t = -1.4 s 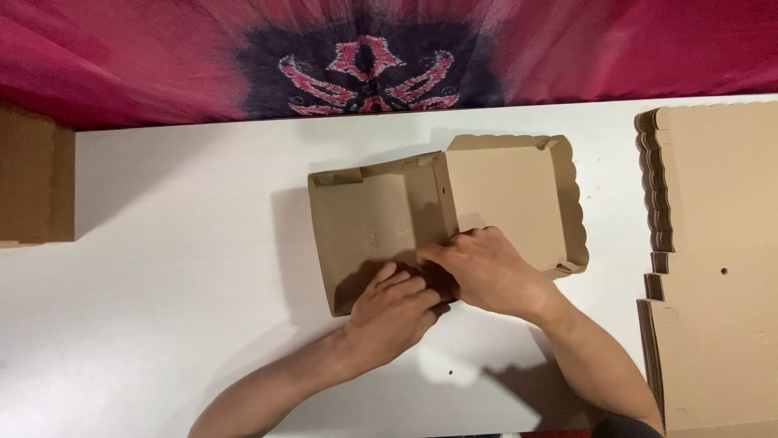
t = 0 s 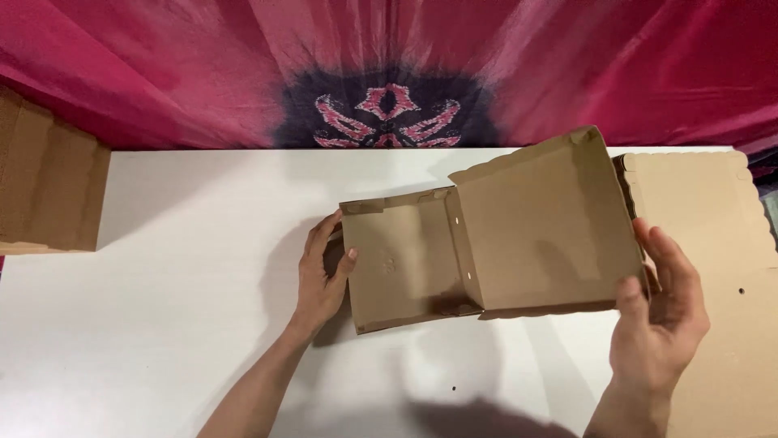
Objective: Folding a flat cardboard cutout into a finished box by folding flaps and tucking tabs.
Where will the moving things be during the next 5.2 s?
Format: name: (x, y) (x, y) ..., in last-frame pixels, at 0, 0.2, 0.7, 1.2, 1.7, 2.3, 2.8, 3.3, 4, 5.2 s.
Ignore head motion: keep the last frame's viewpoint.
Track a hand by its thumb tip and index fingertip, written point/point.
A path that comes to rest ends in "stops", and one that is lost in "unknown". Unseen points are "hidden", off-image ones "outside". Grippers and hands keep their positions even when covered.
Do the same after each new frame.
brown cardboard box with scalloped lid: (484, 241) (449, 251) (409, 264) (417, 246) (439, 214) (437, 216) (418, 213) (414, 208) (415, 209) (398, 214)
left hand: (352, 249)/(339, 212) (334, 251)/(337, 214) (343, 251)/(348, 230) (368, 274)/(338, 222) (397, 295)/(376, 265) (383, 223)/(352, 203) (372, 244)/(336, 230) (377, 259)/(337, 244) (345, 242)/(337, 237) (341, 259)/(331, 252)
right hand: (622, 278)/(651, 233) (486, 335)/(555, 273) (376, 337)/(354, 304) (406, 308)/(395, 300) (465, 287)/(470, 272) (445, 270)/(461, 266) (455, 278)/(472, 256) (454, 267)/(460, 253) (453, 251)/(463, 251) (446, 267)/(456, 266)

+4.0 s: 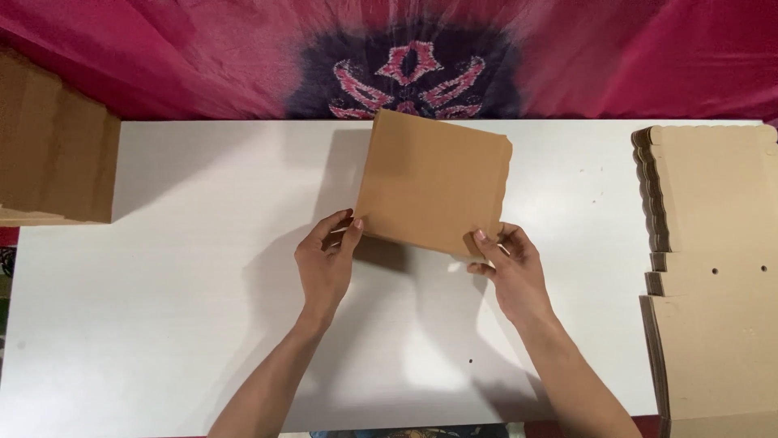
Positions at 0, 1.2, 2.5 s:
brown cardboard box with scalloped lid: (434, 184) (417, 188) (411, 183)
left hand: (362, 217)/(352, 212) (359, 234)/(346, 227) (341, 229)/(339, 226)
right hand: (473, 227)/(483, 228) (467, 243)/(477, 243) (485, 221)/(479, 217)

